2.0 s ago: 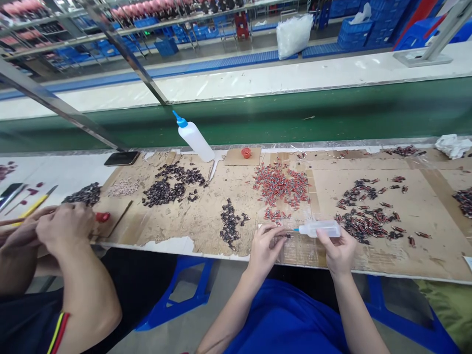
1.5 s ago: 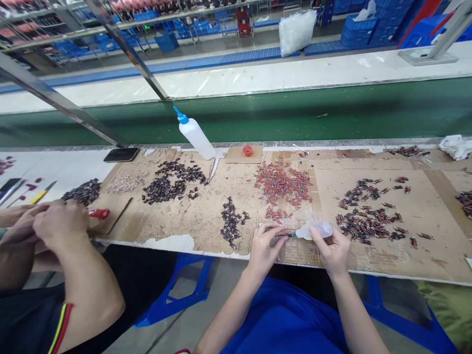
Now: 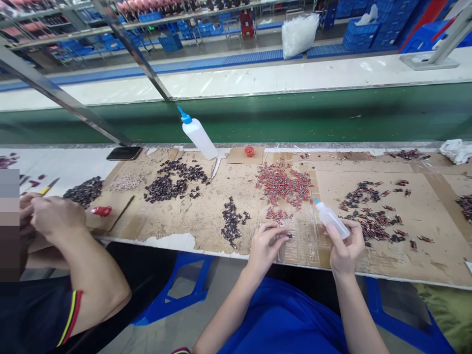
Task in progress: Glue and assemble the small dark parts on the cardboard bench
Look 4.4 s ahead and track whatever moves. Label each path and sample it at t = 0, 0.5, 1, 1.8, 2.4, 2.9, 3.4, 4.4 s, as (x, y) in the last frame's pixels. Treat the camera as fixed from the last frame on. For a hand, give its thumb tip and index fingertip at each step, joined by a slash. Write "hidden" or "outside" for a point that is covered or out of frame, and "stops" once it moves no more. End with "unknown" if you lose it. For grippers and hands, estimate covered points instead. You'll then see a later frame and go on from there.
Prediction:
small glue bottle with blue nozzle: (331, 219) (314, 221) (314, 220) (314, 220) (314, 220) (314, 220) (314, 220) (334, 229)
small dark plastic part: (289, 235) (289, 236) (297, 237) (290, 237) (297, 242) (299, 241) (335, 233) hidden
left hand: (285, 236)/(287, 231) (277, 223)/(282, 223) (297, 233)/(301, 237) (288, 235)/(294, 237) (293, 242)/(300, 241) (297, 244)/(300, 242) (267, 222)/(270, 219) (291, 236)/(290, 231)
right hand: (327, 224)/(338, 224) (305, 225)/(331, 214) (299, 239)/(300, 235) (304, 242)/(299, 234) (301, 246)/(298, 243) (303, 247)/(302, 242) (341, 238)/(339, 233) (336, 229)/(333, 225)

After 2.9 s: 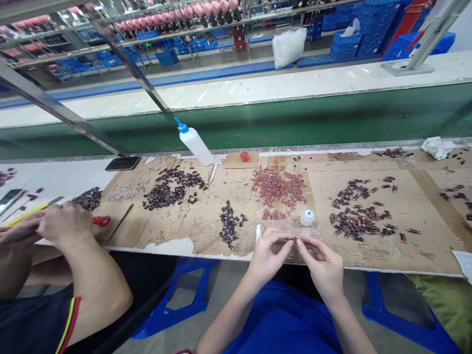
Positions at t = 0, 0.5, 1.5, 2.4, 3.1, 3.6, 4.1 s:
small glue bottle with blue nozzle: (308, 217) (308, 217) (326, 225) (312, 229) (311, 229) (322, 226) hidden
small dark plastic part: (295, 239) (328, 230) hidden hidden hidden hidden hidden
left hand: (292, 242)/(295, 239) (263, 222)/(266, 219) (287, 235)/(286, 231) (282, 236)/(284, 224) (282, 235)/(284, 225) (283, 236)/(284, 226) (260, 221)/(264, 221)
right hand: (298, 244)/(297, 239) (334, 233)/(331, 229) (328, 225)/(326, 222) (310, 223)/(312, 231) (310, 223)/(310, 229) (321, 223)/(323, 225) unknown

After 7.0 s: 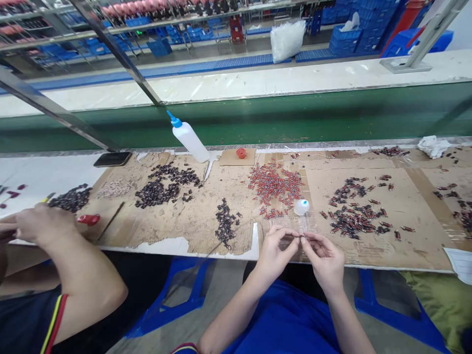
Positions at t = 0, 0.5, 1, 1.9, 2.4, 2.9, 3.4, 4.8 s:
small glue bottle with blue nozzle: (301, 206) (301, 206) (320, 213) (322, 227) (313, 225) (315, 225) (314, 225) (302, 211)
left hand: (297, 239)/(300, 237) (232, 217)/(245, 217) (274, 228)/(284, 224) (282, 232)/(285, 226) (283, 230)/(285, 227) (283, 230)/(285, 228) (282, 230)/(285, 228) (272, 224)/(276, 225)
right hand: (302, 239)/(303, 236) (305, 218)/(317, 201) (309, 220)/(320, 216) (319, 222)/(319, 231) (310, 220)/(310, 225) (312, 218)/(311, 223) (311, 219)/(310, 222) (284, 229)/(284, 220)

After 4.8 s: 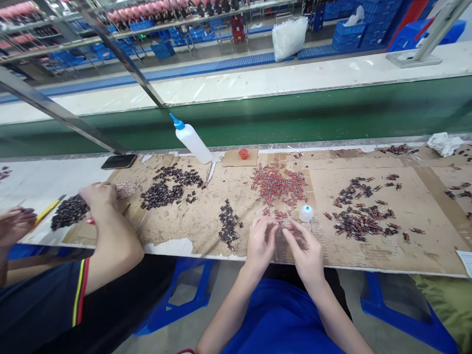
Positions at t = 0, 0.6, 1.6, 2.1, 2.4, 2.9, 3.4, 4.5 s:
small glue bottle with blue nozzle: (306, 212) (306, 212) (306, 212) (306, 212) (306, 212) (306, 212) (306, 212) (319, 224)
small dark plastic part: (290, 231) (290, 231) (294, 238) (296, 239) (294, 241) (296, 241) (333, 234) hidden
left hand: (275, 226)/(279, 227) (276, 229)/(278, 225) (290, 235)/(295, 238) (293, 239)/(297, 240) (290, 238)/(294, 241) (291, 243)/(297, 242) (276, 231)/(280, 217) (272, 233)/(277, 237)
right hand: (287, 231)/(287, 222) (298, 229)/(294, 226) (295, 240)/(294, 240) (299, 244)/(299, 237) (296, 245)/(296, 240) (296, 245)/(297, 240) (335, 238)/(337, 238) (315, 231)/(318, 225)

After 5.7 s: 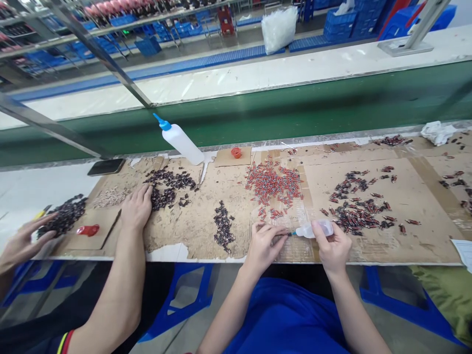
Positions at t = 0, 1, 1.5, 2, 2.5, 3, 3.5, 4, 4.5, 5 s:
small glue bottle with blue nozzle: (313, 229) (313, 229) (327, 229) (306, 206) (301, 206) stops
small dark plastic part: (289, 234) (289, 234) (289, 234) (288, 234) (286, 231) (289, 234) (293, 235) (293, 236) (293, 240) (299, 240)
left hand: (285, 236)/(287, 231) (285, 235)/(287, 233) (285, 235)/(287, 233) (259, 222)/(263, 221) (277, 228)/(282, 230) (285, 234)/(289, 235) (287, 236)/(293, 235) (289, 236)/(293, 236) (290, 243)/(293, 240) (297, 244)/(302, 244)
right hand: (312, 222)/(314, 230) (313, 222)/(313, 228) (330, 222)/(328, 229) (296, 210)/(316, 205) (290, 233)/(297, 221) (300, 235)/(296, 232) (295, 237)/(293, 235) (296, 242)/(291, 237) (296, 246)/(290, 241) (301, 245)/(299, 240)

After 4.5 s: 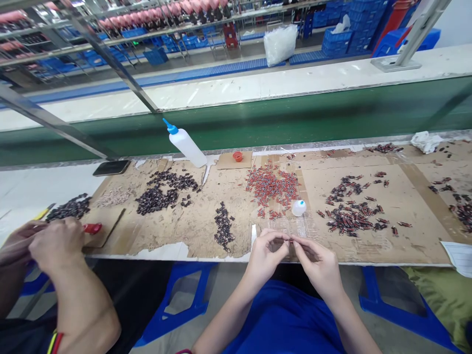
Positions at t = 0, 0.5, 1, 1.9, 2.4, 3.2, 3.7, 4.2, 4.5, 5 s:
small glue bottle with blue nozzle: (299, 207) (299, 207) (299, 207) (326, 221) (317, 226) (316, 226) (316, 225) (304, 204) (301, 207) (301, 207)
left hand: (287, 242)/(291, 240) (294, 243)/(299, 243) (230, 216)/(237, 219) (286, 232)/(291, 225) (286, 233)/(287, 224) (286, 233)/(288, 229) (286, 232)/(288, 229) (266, 219)/(270, 220) (270, 219)/(274, 221) (287, 233)/(290, 228)
right hand: (293, 244)/(288, 240) (298, 244)/(296, 239) (304, 220)/(318, 204) (328, 216)/(324, 216) (313, 221)/(312, 226) (312, 221)/(312, 227) (313, 220)/(314, 227) (297, 209)/(314, 201) (296, 219)/(322, 201) (298, 228)/(297, 228)

